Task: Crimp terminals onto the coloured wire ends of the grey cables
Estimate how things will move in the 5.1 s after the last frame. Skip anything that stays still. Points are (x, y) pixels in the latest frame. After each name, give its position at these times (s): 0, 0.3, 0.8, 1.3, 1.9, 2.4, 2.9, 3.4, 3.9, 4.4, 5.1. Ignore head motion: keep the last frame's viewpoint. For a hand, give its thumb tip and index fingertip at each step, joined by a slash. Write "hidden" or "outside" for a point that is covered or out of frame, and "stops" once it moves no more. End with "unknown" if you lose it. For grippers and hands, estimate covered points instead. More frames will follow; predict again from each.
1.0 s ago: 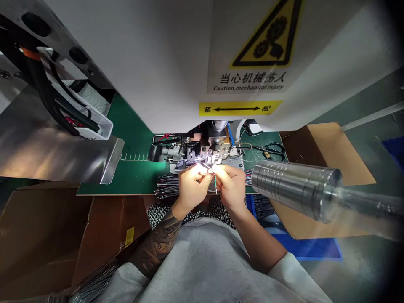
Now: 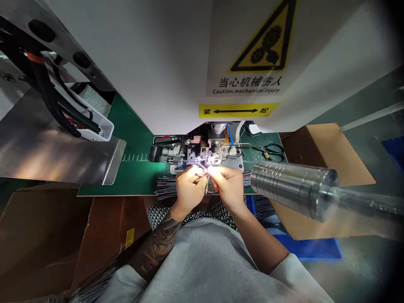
single grey cable with coloured wire ends: (206, 173) (204, 178) (193, 184) (193, 188) (195, 189) (195, 190) (195, 188) (167, 182) (178, 178) (180, 182) (172, 184)
large bundle of grey cables: (167, 188) (167, 188) (167, 188) (167, 188) (167, 188) (167, 188) (167, 188) (167, 188) (167, 188) (194, 188) (199, 186)
left hand: (205, 173)/(204, 180) (206, 178)/(206, 185) (203, 186)/(200, 190) (204, 185)/(204, 191) (206, 188)/(205, 194) (205, 187)/(204, 194) (202, 187)/(202, 192) (179, 180)/(176, 184) (174, 182)/(172, 182) (194, 194)/(192, 191) (192, 192)/(192, 190)
right hand: (207, 167)/(218, 188) (206, 174)/(214, 192) (206, 175)/(205, 178) (210, 179)/(204, 180) (208, 176)/(207, 181) (208, 178)/(210, 187) (210, 180)/(207, 175) (209, 184)/(204, 182) (198, 185)/(192, 186) (199, 183)/(199, 185) (209, 181)/(206, 179)

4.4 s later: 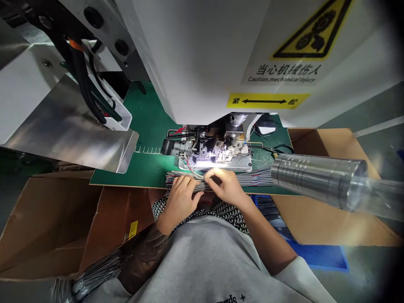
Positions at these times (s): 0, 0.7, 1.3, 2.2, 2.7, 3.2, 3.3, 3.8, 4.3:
large bundle of grey cables: (203, 183) (208, 181) (205, 189) (205, 187) (222, 187) stops
small handful of grey cables: hidden hidden hidden hidden (191, 177) (210, 170) (196, 171) (183, 177) (206, 184)
left hand: (201, 190)/(199, 186) (199, 187)/(199, 186) (190, 193)/(190, 196) (173, 175)/(177, 178) (199, 177)/(193, 168) (218, 175)/(213, 174) (208, 171)/(205, 171) (203, 173)/(199, 175) (219, 180)/(218, 187)
right hand: (208, 179)/(207, 181) (218, 177)/(215, 175) (212, 191)/(208, 185) (218, 178)/(220, 179) (198, 180)/(199, 184) (218, 172)/(212, 169) (217, 171)/(213, 166) (222, 171)/(219, 171) unknown

